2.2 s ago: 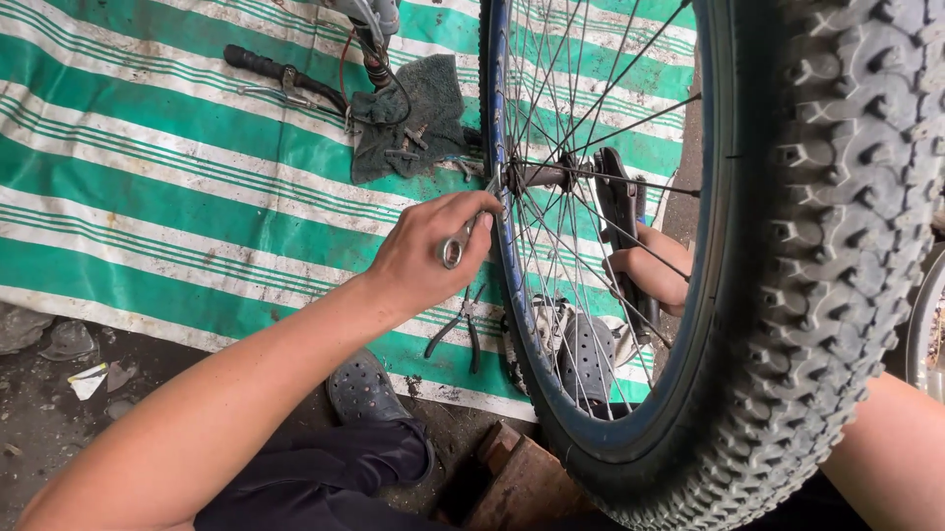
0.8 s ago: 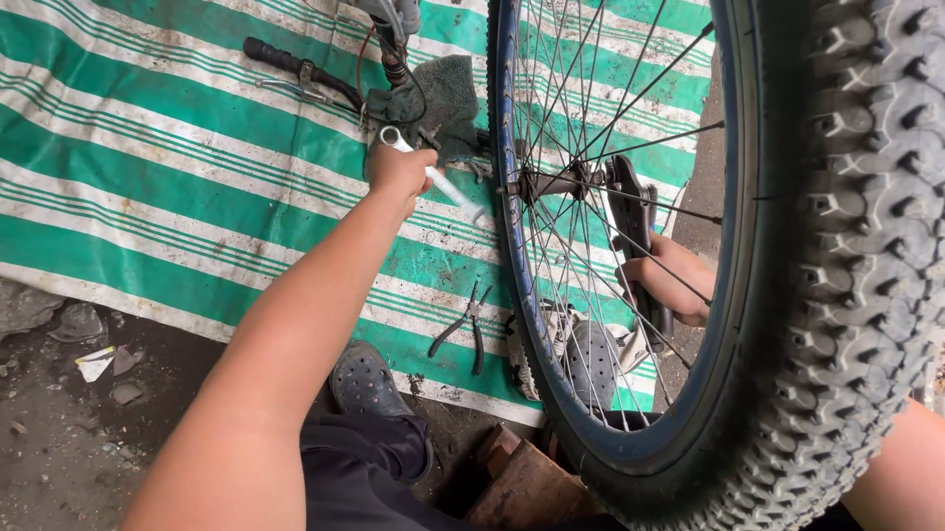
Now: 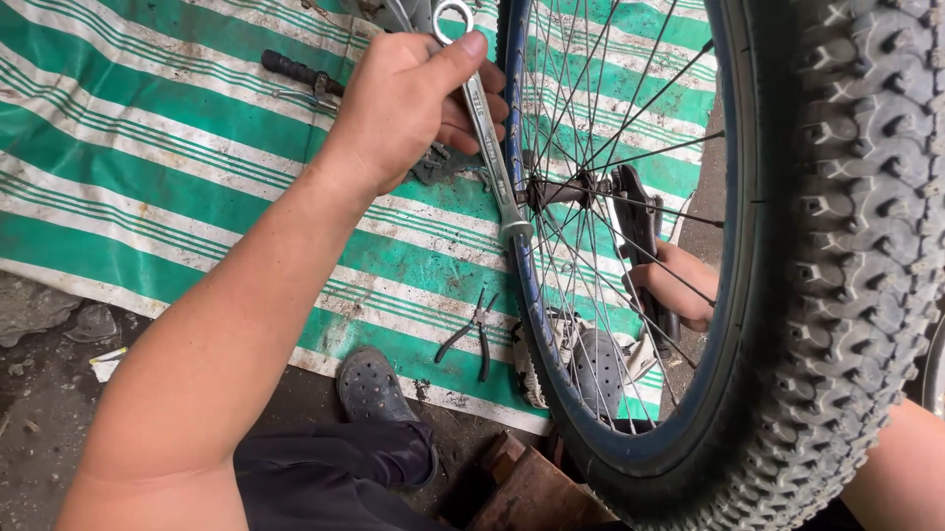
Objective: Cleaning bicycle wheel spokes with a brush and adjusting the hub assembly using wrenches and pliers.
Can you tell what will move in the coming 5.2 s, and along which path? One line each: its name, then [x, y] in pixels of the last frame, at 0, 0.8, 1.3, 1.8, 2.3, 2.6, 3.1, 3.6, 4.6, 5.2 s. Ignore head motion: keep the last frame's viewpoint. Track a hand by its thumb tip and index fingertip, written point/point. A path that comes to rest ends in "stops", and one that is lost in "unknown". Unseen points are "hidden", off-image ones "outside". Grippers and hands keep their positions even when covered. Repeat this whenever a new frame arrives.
bicycle wheel with blue rim and knobby tire: [664, 214] [660, 200] [661, 196] [671, 209] [633, 215] [690, 211] [680, 110] [666, 43] [682, 299] [681, 279]
silver combination wrench: [484, 130] [418, 138] [429, 154] [403, 283] [414, 329] stops
silver combination wrench: hidden hidden hidden hidden hidden [813, 220] [706, 181] [657, 185] outside outside
black locking pliers: [642, 251] [639, 248] [637, 244] [646, 247] [613, 235] [616, 224] [621, 207] stops
left hand: [475, 43]/[492, 85] outside/[444, 63] outside/[425, 91] [448, 187]/[438, 239] [495, 96]/[469, 52] [796, 203]/outside [627, 261]/outside [623, 252]/outside outside outside/[602, 98]
right hand: [636, 280]/[631, 277] [635, 271]/[633, 276] [635, 275]/[631, 267] [632, 271]/[632, 269] [627, 269]/[619, 260] [564, 265]/[559, 237] [591, 241]/[590, 214] [605, 244]/[602, 249] [907, 69]/[918, 21] [773, 325]/outside

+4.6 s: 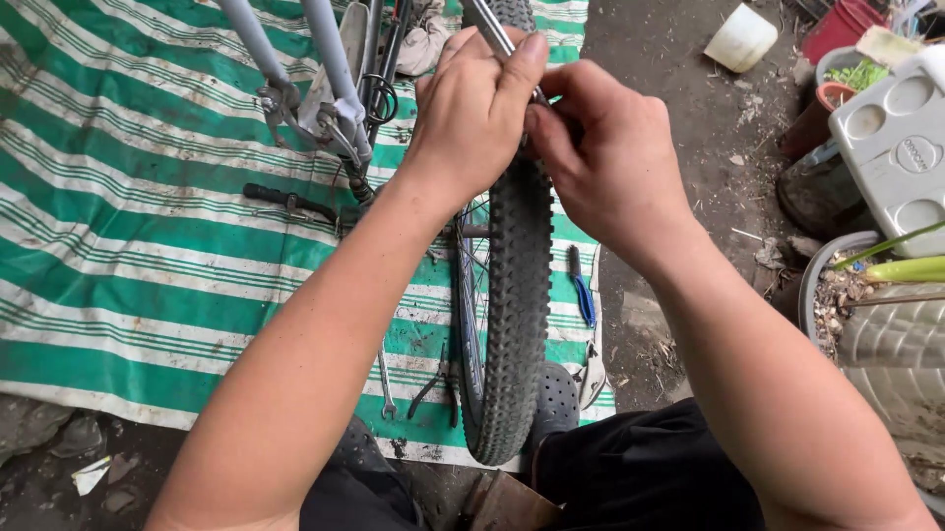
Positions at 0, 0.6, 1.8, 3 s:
bicycle wheel with blue rim and knobby tire: [505, 251] [492, 233] [499, 222] [542, 227]
silver combination wrench: [498, 38] [383, 64] [286, 162] [380, 235]
left hand: [533, 49]/[533, 83] [407, 81]/[425, 146] [431, 274]/[436, 268] [456, 323]/[465, 331]
right hand: [540, 117]/[536, 99] [540, 248]/[576, 125] [569, 282]/[602, 152] [660, 329]/[689, 227]

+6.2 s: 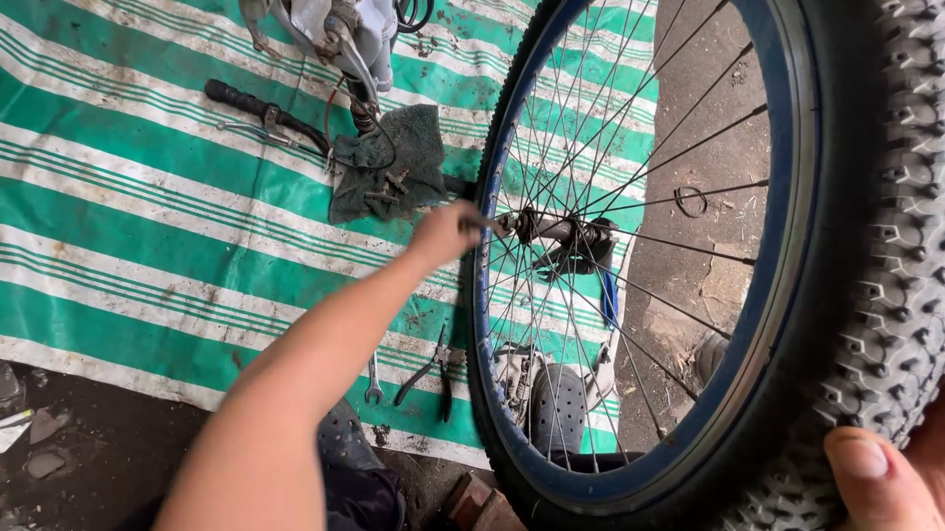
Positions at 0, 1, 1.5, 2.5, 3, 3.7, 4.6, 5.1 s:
silver combination wrench: [484, 224] [486, 237] [546, 199] [537, 163] [496, 271] [493, 213] [500, 172] [492, 263]
left hand: [474, 225]/[479, 219] [469, 237]/[467, 243] [533, 205]/[548, 220] [517, 213]/[556, 186] [497, 316]/[490, 309] [477, 223]/[494, 201] [475, 189]/[515, 156] [485, 323]/[484, 268]

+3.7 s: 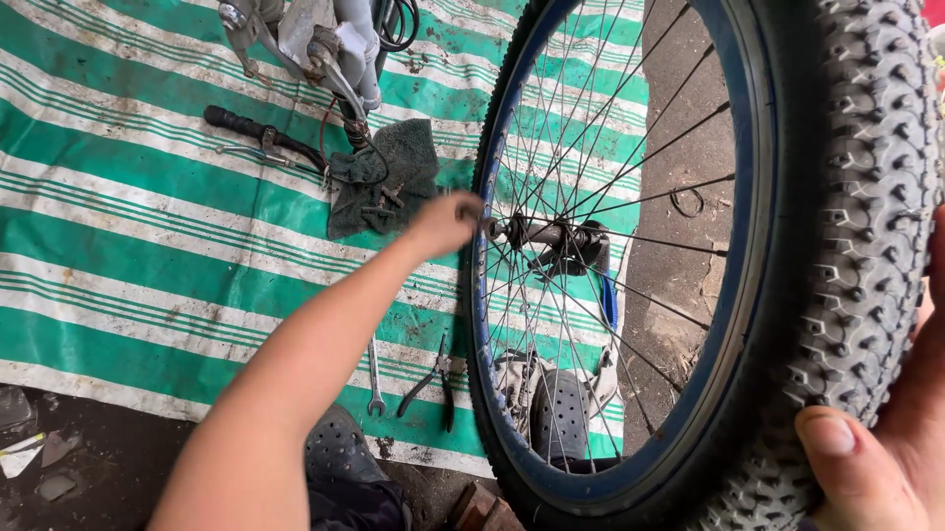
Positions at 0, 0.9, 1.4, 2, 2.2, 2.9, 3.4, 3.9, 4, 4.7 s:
silver combination wrench: [481, 220] [485, 179] [481, 270] [529, 144] [485, 165] [557, 194] [559, 164] [561, 166] [563, 164] [483, 164]
left hand: [466, 231]/[482, 208] [461, 197]/[499, 163] [476, 330]/[473, 276] [536, 141]/[529, 148] [484, 117]/[466, 65] [456, 183]/[469, 112] [537, 183]/[532, 148] [543, 188]/[558, 153] [544, 187]/[560, 145] [491, 128]/[459, 62]
right hand: [817, 426]/[925, 219] [821, 428]/[885, 243] [815, 416]/[883, 271] [807, 428]/[927, 210] [822, 431]/[904, 241] [822, 430]/[937, 218] [826, 439]/[915, 250] [825, 451]/outside [821, 450]/outside [848, 444]/[919, 286]

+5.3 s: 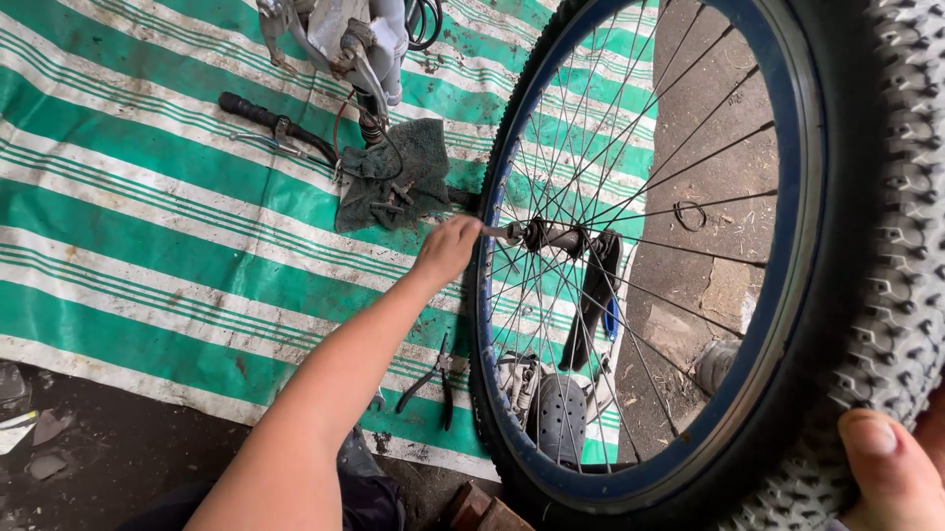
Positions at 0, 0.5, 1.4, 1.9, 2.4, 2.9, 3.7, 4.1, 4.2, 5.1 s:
bicycle wheel with blue rim and knobby tire: [653, 248] [649, 246] [658, 247] [660, 246] [657, 247] [656, 246] [652, 241] [682, 250] [674, 252] [683, 262]
silver combination wrench: [489, 230] [506, 290] [510, 165] [509, 163] [519, 164] [512, 168] [501, 167] [515, 168] [509, 178] [534, 301]
black locking pliers: [594, 298] [594, 298] [594, 298] [594, 298] [594, 298] [629, 312] [636, 306] [652, 301] [653, 306] [654, 312]
left hand: [475, 221]/[481, 228] [508, 369]/[507, 279] [529, 102]/[519, 84] [519, 104]/[517, 76] [536, 104]/[540, 83] [524, 112]/[525, 92] [504, 114]/[501, 92] [507, 113]/[500, 100] [494, 119]/[486, 111] [534, 387]/[530, 301]
right hand: [869, 424]/[889, 361] [844, 406]/[944, 219] [882, 448]/outside [885, 442]/[915, 362] [882, 294]/[847, 234] [635, 265]/[616, 253] [604, 292]/[626, 247] [614, 276]/[635, 229] [609, 279]/[630, 226] [632, 287]/[633, 235]

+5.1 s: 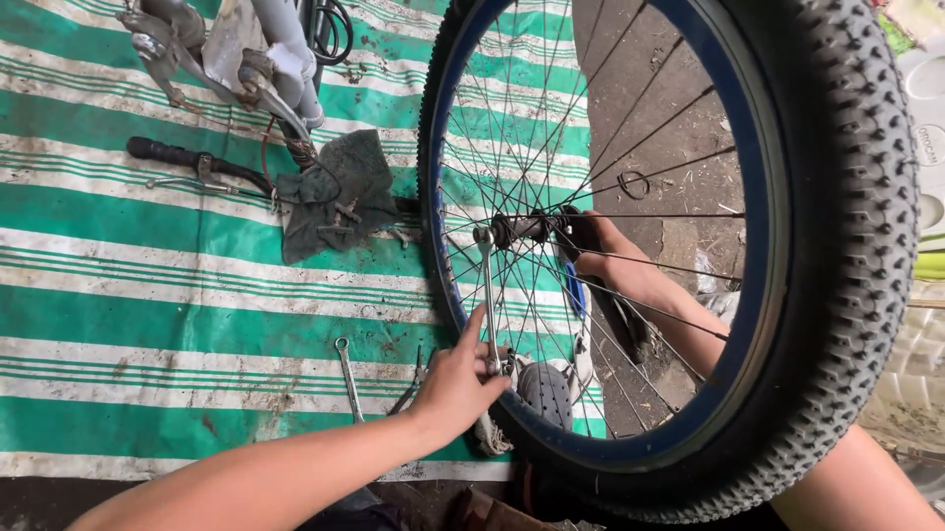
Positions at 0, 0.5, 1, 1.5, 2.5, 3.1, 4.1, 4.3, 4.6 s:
silver combination wrench: [489, 299] [500, 296] [495, 297] [495, 286] [481, 270] [503, 291] [462, 244] [488, 286] [530, 222]
left hand: [504, 384]/[486, 301] [525, 360]/[526, 351] [515, 366]/[491, 337] [504, 356]/[496, 341] [486, 311]/[482, 307] [530, 363]/[492, 284] [441, 256]/[444, 252] [493, 363]/[489, 345] [528, 252]/[558, 231]

